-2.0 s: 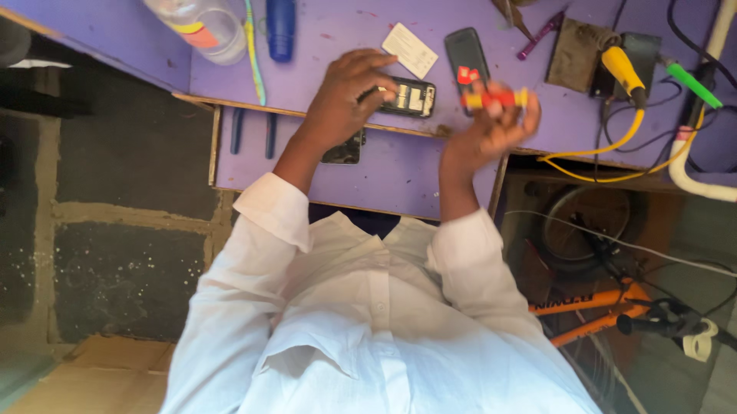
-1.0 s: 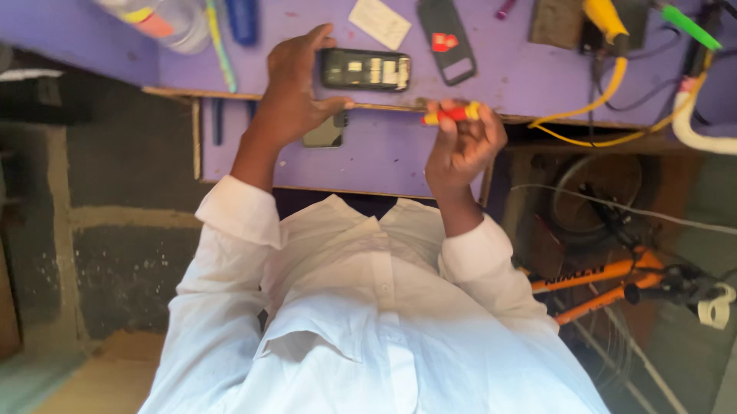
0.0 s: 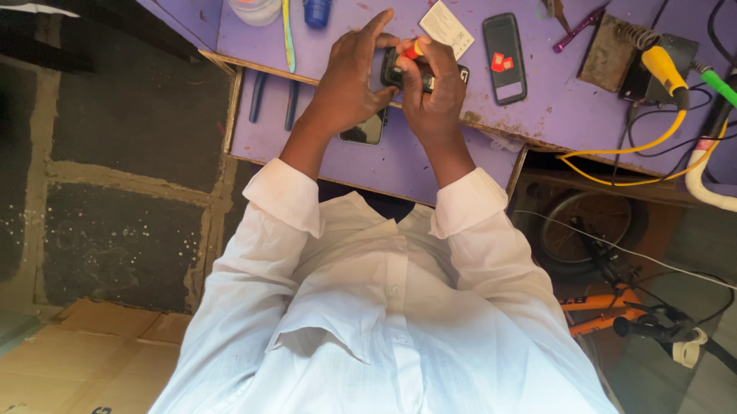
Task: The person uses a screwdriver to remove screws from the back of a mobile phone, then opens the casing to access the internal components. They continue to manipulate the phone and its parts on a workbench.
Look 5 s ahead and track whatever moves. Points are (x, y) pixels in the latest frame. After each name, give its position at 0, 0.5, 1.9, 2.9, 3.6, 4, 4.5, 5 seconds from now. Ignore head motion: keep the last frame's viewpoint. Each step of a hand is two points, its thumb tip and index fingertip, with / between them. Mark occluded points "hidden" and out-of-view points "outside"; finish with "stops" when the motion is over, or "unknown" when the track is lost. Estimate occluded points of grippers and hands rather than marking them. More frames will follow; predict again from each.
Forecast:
black keypad mobile phone: (423, 75) (423, 78) (421, 87) (431, 88) (431, 83) (430, 84) (417, 79) (425, 79)
red and yellow screwdriver: (412, 51) (408, 57) (390, 67) (393, 69) (403, 62) (409, 61) (400, 60) (399, 62)
left hand: (395, 96)/(387, 11) (393, 100)/(387, 15) (387, 108)/(379, 28) (391, 105)/(387, 27) (390, 101)/(392, 25) (393, 105)/(401, 29) (388, 105)/(393, 31) (391, 95)/(394, 28)
right hand: (402, 61)/(423, 37) (405, 62)/(422, 39) (380, 85)/(406, 55) (388, 84)/(407, 59) (389, 67)/(408, 53) (410, 64)/(420, 47) (395, 62)/(409, 47) (382, 70)/(407, 55)

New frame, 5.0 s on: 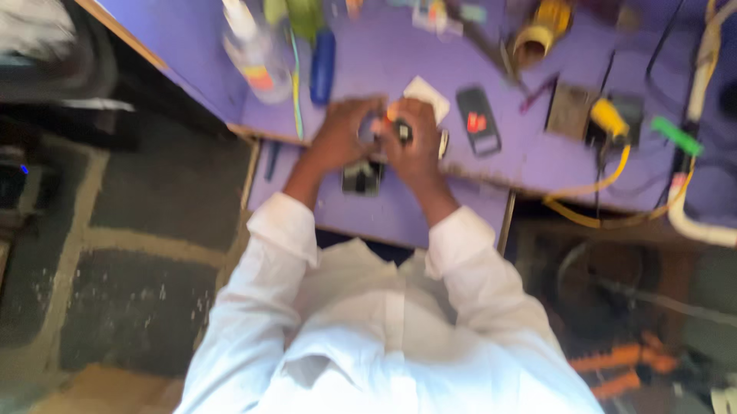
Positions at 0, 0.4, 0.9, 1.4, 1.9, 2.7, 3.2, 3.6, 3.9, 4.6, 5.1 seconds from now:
red and yellow screwdriver: (388, 118) (402, 107) (394, 116) (390, 117) (401, 110) (403, 92) (403, 93) (403, 93) (400, 96) (396, 91) (408, 93)
left hand: (382, 147)/(385, 96) (383, 149)/(387, 93) (383, 146)/(386, 86) (382, 144)/(388, 86) (384, 146)/(386, 84) (385, 148)/(382, 80) (384, 148)/(383, 81) stops
right hand: (374, 124)/(394, 113) (407, 109)/(414, 95) (397, 118)/(405, 105) (380, 124)/(396, 111) (401, 115)/(410, 101) (401, 96)/(416, 80) (400, 97)/(415, 81) (399, 97)/(414, 82) (389, 99)/(409, 85) (387, 99)/(402, 82) (407, 96)/(420, 83)

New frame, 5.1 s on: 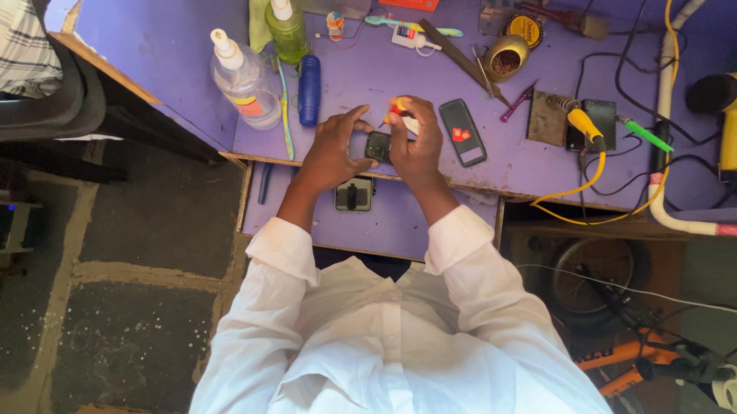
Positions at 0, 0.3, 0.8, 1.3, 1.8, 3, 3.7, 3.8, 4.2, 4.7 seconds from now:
black keypad mobile phone: (396, 151) (399, 149) (401, 148) (404, 148) (410, 139) (411, 140) (410, 135) (410, 135) (390, 99) (343, 86)
red and yellow screwdriver: (393, 113) (433, 125) (454, 131) (506, 182) hidden (469, 149) (489, 169) (489, 170) (463, 155) (450, 145)
left hand: (373, 169)/(366, 107) (373, 168)/(370, 109) (376, 166)/(375, 108) (379, 163)/(381, 119) (385, 139)/(380, 126) (396, 161)/(395, 117) (396, 158)/(393, 115) (397, 156)/(392, 115) (384, 124)/(366, 93) (339, 102)/(345, 90)
right hand: (392, 116)/(403, 102) (433, 130)/(453, 111) (454, 134)/(474, 119) (500, 177)/(517, 166) (429, 153)/(436, 139) (447, 137)/(460, 125) (471, 154)/(482, 146) (471, 154)/(482, 146) (455, 147)/(457, 139) (447, 147)/(447, 140)

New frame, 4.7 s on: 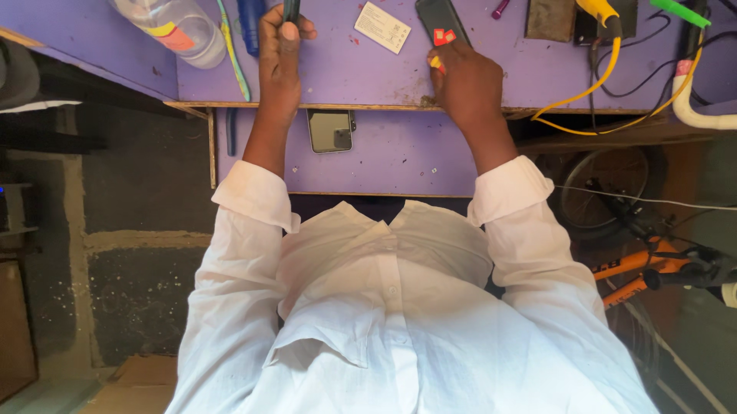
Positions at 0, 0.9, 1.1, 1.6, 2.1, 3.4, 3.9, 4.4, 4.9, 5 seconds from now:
black keypad mobile phone: (291, 9) (289, 17) (291, 14) (290, 16) (289, 18) (287, 18) (287, 14) (296, 22) outside outside
red and yellow screwdriver: (439, 66) (423, 70) (419, 65) (436, 63) (423, 69) (424, 71) (432, 54) (410, 46) (350, 52) (346, 53)
right hand: (436, 69)/(434, 60) (421, 77)/(420, 72) (418, 73)/(424, 61) (430, 69)/(426, 61) (425, 71)/(422, 65) (417, 73)/(417, 62) (431, 57)/(436, 45) (407, 53)/(405, 36) (358, 58)/(355, 45) (357, 53)/(356, 43)

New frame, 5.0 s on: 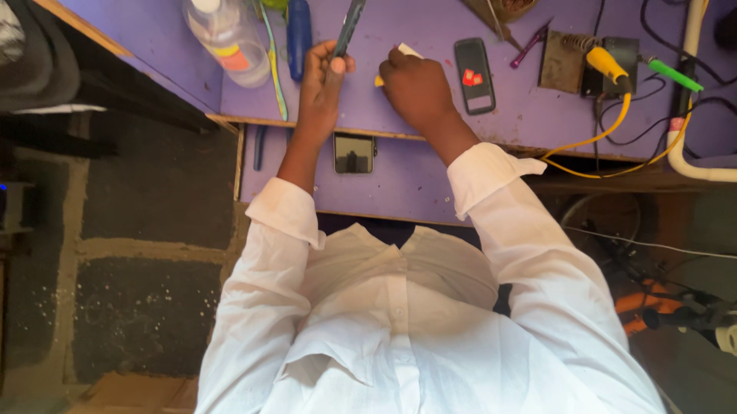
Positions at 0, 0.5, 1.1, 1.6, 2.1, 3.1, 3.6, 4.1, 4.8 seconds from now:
black keypad mobile phone: (349, 25) (353, 22) (348, 58) (418, 119) (466, 175) (483, 184) (462, 182) (454, 181) (455, 180)
red and yellow screwdriver: (379, 82) (467, 75) (491, 110) (515, 163) (581, 237) (525, 241) (506, 224) (492, 221) (502, 226)
left hand: (340, 62)/(340, 45) (341, 64)/(341, 50) (331, 79)/(368, 75) (385, 131)/(433, 112) (412, 154)/(481, 155) (448, 178)/(493, 170) (436, 179)/(467, 137) (428, 167)/(458, 136) (428, 164)/(457, 134)
right hand: (388, 82)/(389, 74) (464, 82)/(472, 66) (471, 90)/(478, 87) (546, 158)/(518, 157) (588, 254)/(601, 242) (527, 255)/(552, 240) (503, 224)/(521, 209) (480, 224)/(500, 210) (473, 249)/(513, 209)

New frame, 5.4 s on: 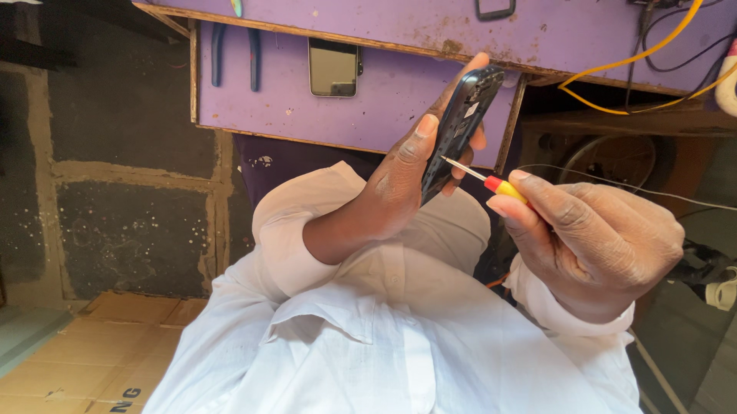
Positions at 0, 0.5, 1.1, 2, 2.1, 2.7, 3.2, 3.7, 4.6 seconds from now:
black keypad mobile phone: (462, 131) (465, 135) (470, 137) (466, 147) (467, 146) (460, 134) (455, 132) (446, 136) (416, 143)
red and yellow screwdriver: (504, 189) (504, 189) (511, 185) (601, 138) (600, 137) (590, 147) (578, 163) (499, 174) (456, 201)
left hand: (427, 119)/(469, 73) (426, 117)/(470, 69) (434, 117)/(477, 78) (418, 100)/(496, 133) (416, 97)/(495, 133) (419, 97)/(490, 99) (414, 93)/(488, 87) (411, 98)/(471, 95) (436, 125)/(410, 76)
right hand: (492, 187)/(522, 167) (489, 192)/(519, 171) (508, 188)/(506, 182) (615, 161)/(613, 143) (618, 159)/(609, 139) (589, 164)/(597, 130) (565, 175)/(576, 157) (478, 169)/(470, 163) (431, 200)/(433, 167)

